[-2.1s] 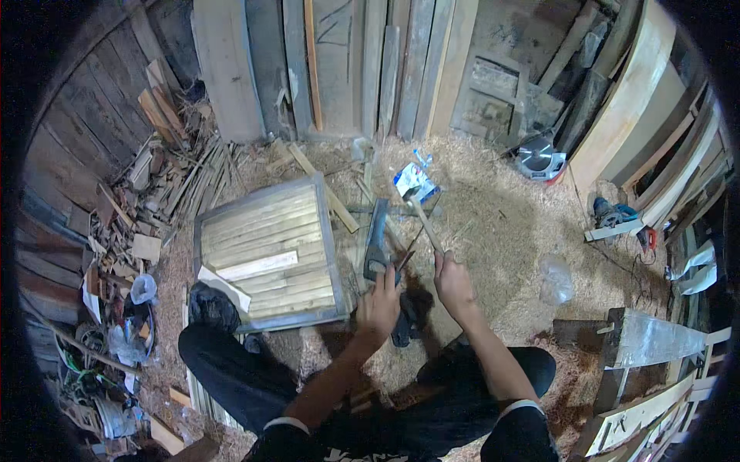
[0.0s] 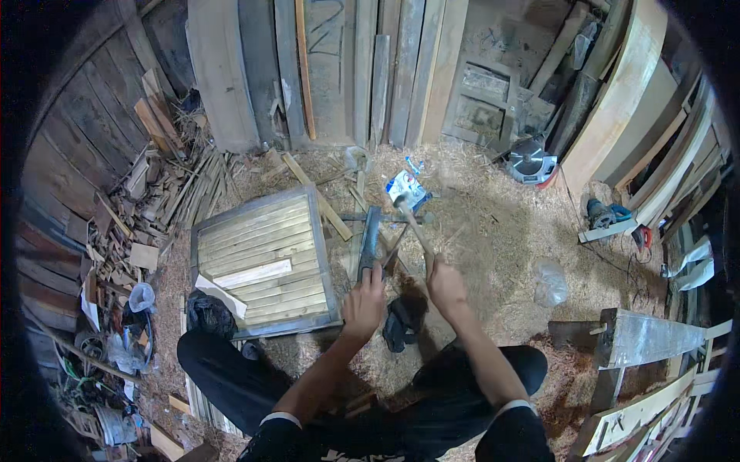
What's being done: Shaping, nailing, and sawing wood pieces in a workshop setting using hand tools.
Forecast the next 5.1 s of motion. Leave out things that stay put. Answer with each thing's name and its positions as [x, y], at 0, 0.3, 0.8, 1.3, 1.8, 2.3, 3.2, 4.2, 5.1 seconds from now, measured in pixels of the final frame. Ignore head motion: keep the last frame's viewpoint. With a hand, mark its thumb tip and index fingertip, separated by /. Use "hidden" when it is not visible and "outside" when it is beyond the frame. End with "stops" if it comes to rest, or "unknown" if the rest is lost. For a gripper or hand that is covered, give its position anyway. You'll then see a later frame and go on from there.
claw hammer with wooden handle: [417, 232] [408, 210] [407, 206] [408, 208] [406, 213] [405, 220] [409, 232] [413, 239] [433, 231]
right hand: [430, 247]/[438, 254] [422, 238]/[432, 248] [420, 233]/[431, 240] [422, 234]/[435, 241] [421, 239]/[433, 243] [419, 246]/[430, 249] [421, 255]/[432, 259] [428, 263]/[433, 270] [435, 261]/[439, 261]

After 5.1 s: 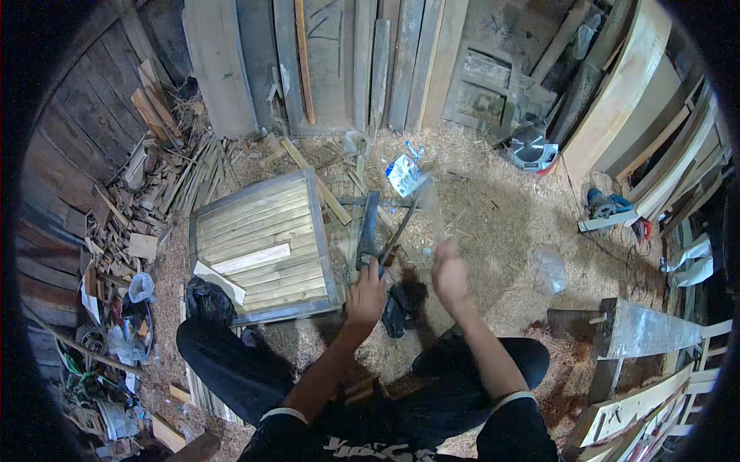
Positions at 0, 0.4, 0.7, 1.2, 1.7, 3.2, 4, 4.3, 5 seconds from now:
claw hammer with wooden handle: [436, 217] [441, 188] [407, 233] [418, 244] [436, 240] [415, 218] stops
machete with black handle: [394, 239] [390, 239] [382, 249] [390, 252] [386, 241] [388, 233] stops
left hand: [383, 280]/[372, 258] [377, 283]/[368, 262] [370, 287]/[366, 266] [385, 276]/[371, 268] [381, 277]/[365, 270] stops
right hand: [437, 247]/[441, 247] [447, 226]/[455, 231] [421, 260]/[430, 265] [433, 272]/[443, 273] [438, 268]/[443, 275] [389, 248]/[403, 237] [385, 244]/[401, 235] stops

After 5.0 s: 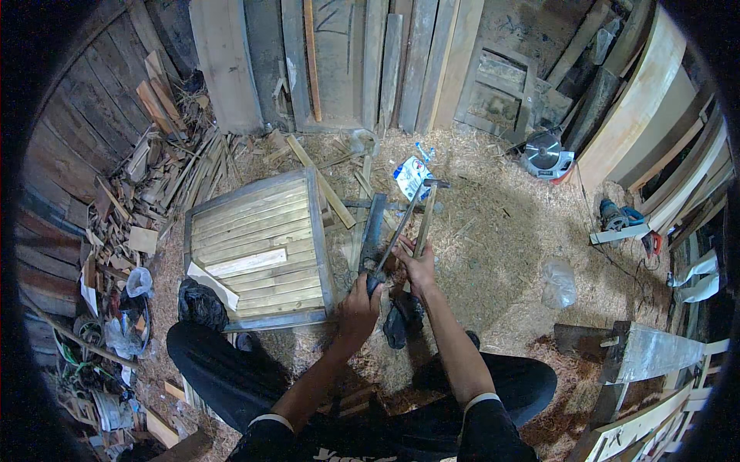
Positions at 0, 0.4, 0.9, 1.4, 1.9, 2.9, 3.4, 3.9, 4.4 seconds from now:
claw hammer with wooden handle: [425, 221] [429, 221] [437, 250] [430, 246] [438, 225] [433, 239] [455, 233] [422, 234] [439, 222]
machete with black handle: [393, 238] [396, 238] [397, 246] [396, 253] [392, 243] [397, 249] [394, 249] [394, 254] [402, 252]
left hand: [381, 286]/[365, 273] [383, 285]/[368, 273] [386, 286]/[372, 275] [389, 282]/[375, 276] [380, 282]/[367, 275] [389, 281]/[375, 275] [387, 286]/[372, 278] [385, 289]/[373, 280] [389, 291]/[376, 285]
right hand: [393, 246]/[412, 240] [400, 243]/[412, 237] [453, 284]/[458, 279] [443, 278]/[449, 274] [452, 268]/[460, 265] [445, 277]/[453, 277] [452, 274]/[458, 277] [436, 270]/[445, 272] [440, 256]/[446, 260]

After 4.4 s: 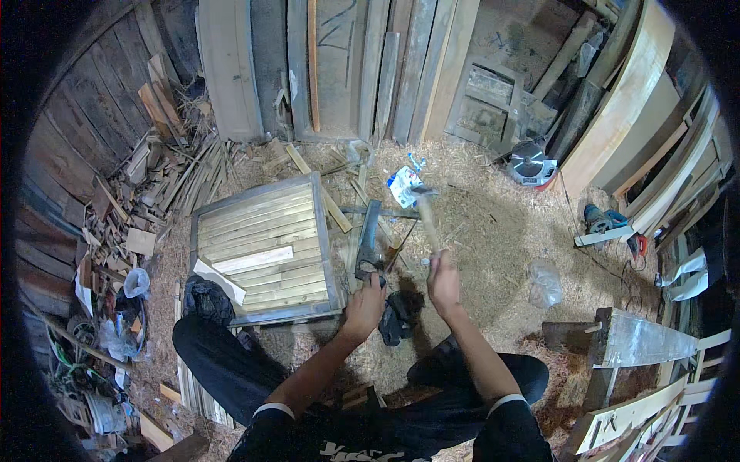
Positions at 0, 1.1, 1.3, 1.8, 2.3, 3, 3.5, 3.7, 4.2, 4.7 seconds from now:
claw hammer with wooden handle: [430, 225] [433, 238] [424, 231] [440, 222] [418, 267] [413, 269] stops
machete with black handle: [397, 253] [388, 291] [378, 290] [383, 245] [320, 221] [319, 219] [311, 225] [311, 225] [318, 233] [322, 240]
split light wooden stick: [392, 258] [392, 258] [392, 258] [392, 258] [392, 258] [368, 216] [269, 255] [242, 275] [239, 257] [241, 255]
left hand: [386, 289]/[373, 284] [376, 318]/[371, 312] [360, 321]/[355, 311] [371, 283]/[354, 273] [305, 255]/[292, 247] [310, 258]/[298, 242] [300, 298]/[283, 264] [278, 300]/[249, 266] [250, 294]/[238, 276] [248, 289]/[236, 271]
right hand: [432, 255]/[437, 259] [436, 264]/[442, 267] [429, 259]/[434, 265] [443, 251]/[446, 257] [418, 282]/[428, 279] [379, 248]/[388, 231] [302, 302]/[305, 257] [275, 324]/[268, 271] [300, 318]/[305, 295] [324, 300]/[318, 295]

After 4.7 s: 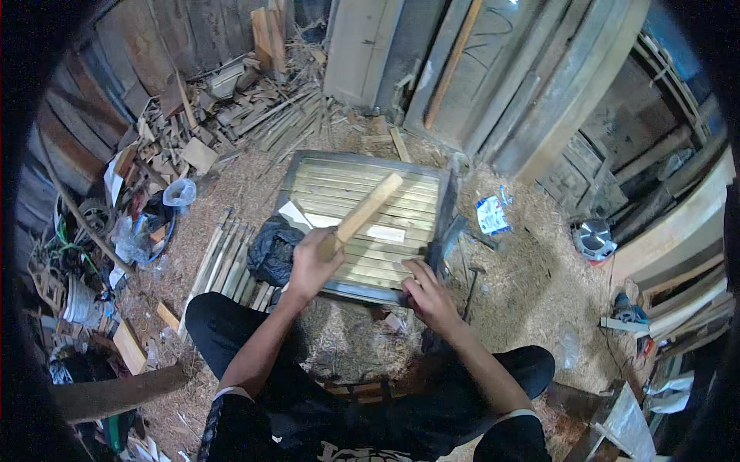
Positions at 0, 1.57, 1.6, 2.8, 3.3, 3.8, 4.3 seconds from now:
machete with black handle: [441, 237] [345, 211] stops
split light wooden stick: [358, 217] [463, 246] [467, 246] [459, 245] [453, 254] [454, 264] [457, 251]
hand saw: [453, 234] [453, 234] [453, 234] [440, 262] [488, 266] [491, 256] [448, 264]
left hand: [342, 252]/[334, 229] [427, 264]/[430, 243] [433, 264]/[436, 244] [423, 265]/[427, 241] [422, 261]/[431, 236] [433, 265]/[431, 238] [429, 257]/[427, 236]
right hand: [412, 292]/[409, 286] [454, 282]/[461, 272] [453, 283]/[460, 273] [424, 289]/[424, 274] [471, 301]/[478, 284] [475, 298]/[478, 299] [440, 306]/[444, 302]

